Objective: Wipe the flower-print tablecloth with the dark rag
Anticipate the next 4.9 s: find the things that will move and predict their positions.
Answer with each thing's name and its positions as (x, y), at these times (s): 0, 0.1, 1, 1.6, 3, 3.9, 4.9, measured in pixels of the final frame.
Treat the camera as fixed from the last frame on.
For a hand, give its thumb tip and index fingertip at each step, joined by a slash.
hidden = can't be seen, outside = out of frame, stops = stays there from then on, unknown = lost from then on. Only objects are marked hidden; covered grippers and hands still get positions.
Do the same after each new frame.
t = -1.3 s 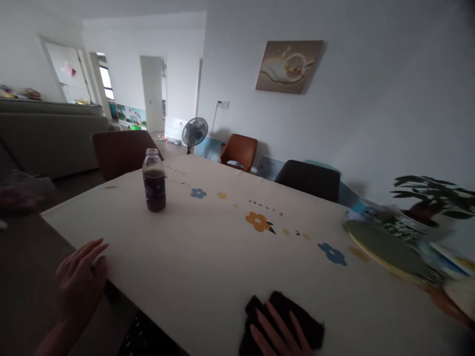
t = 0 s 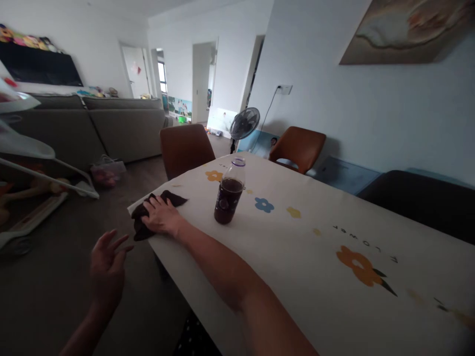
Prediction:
dark rag: (155, 213) (159, 220) outside (259, 217) outside stops
clear bottle of dark liquid: (229, 192) (229, 192) (229, 192) (229, 192) hidden (280, 245) (283, 238)
right hand: (141, 217)/(145, 203) (146, 226)/(148, 210) outside/(335, 345) (244, 215)/(248, 203) (383, 291)/(377, 311) (323, 254)/(334, 269) (316, 254)/(329, 262)

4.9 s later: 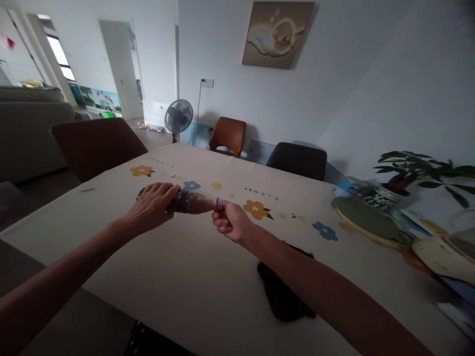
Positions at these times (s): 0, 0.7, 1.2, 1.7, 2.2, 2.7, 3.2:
clear bottle of dark liquid: (189, 202) (188, 203) (133, 180) (104, 188) (147, 214) (148, 213) (151, 211)
left hand: (169, 209)/(180, 190) (169, 210)/(180, 191) (137, 202)/(125, 181) (110, 215)/(99, 192) (125, 229)/(133, 205) (129, 222)/(140, 199) (130, 219)/(142, 197)
right hand: (215, 206)/(219, 207) (213, 206)/(217, 208) (187, 160)/(186, 159) (247, 174)/(245, 172) (178, 203)/(173, 213) (182, 211)/(182, 211) (182, 213)/(183, 211)

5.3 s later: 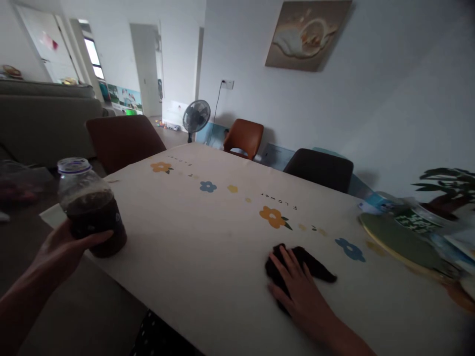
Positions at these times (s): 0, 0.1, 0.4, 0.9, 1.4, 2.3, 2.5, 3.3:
dark rag: (294, 273) (279, 261) (206, 207) (189, 175) (194, 265) (226, 213) (211, 193) (170, 171)
clear bottle of dark liquid: (92, 210) (89, 208) (91, 206) (90, 209) (112, 196) (146, 184) stops
left hand: (112, 227)/(105, 216) (112, 225)/(102, 215) (114, 221)/(102, 210) (113, 223)/(106, 213) (127, 212)/(119, 195) (146, 204)/(145, 180) (120, 187)/(118, 177) (115, 178)/(112, 184)
right hand: (268, 284)/(266, 256) (255, 271)/(253, 245) (195, 218)/(195, 202) (175, 176)/(180, 172) (177, 300)/(167, 264) (214, 219)/(214, 206) (200, 196)/(202, 188) (149, 178)/(150, 172)

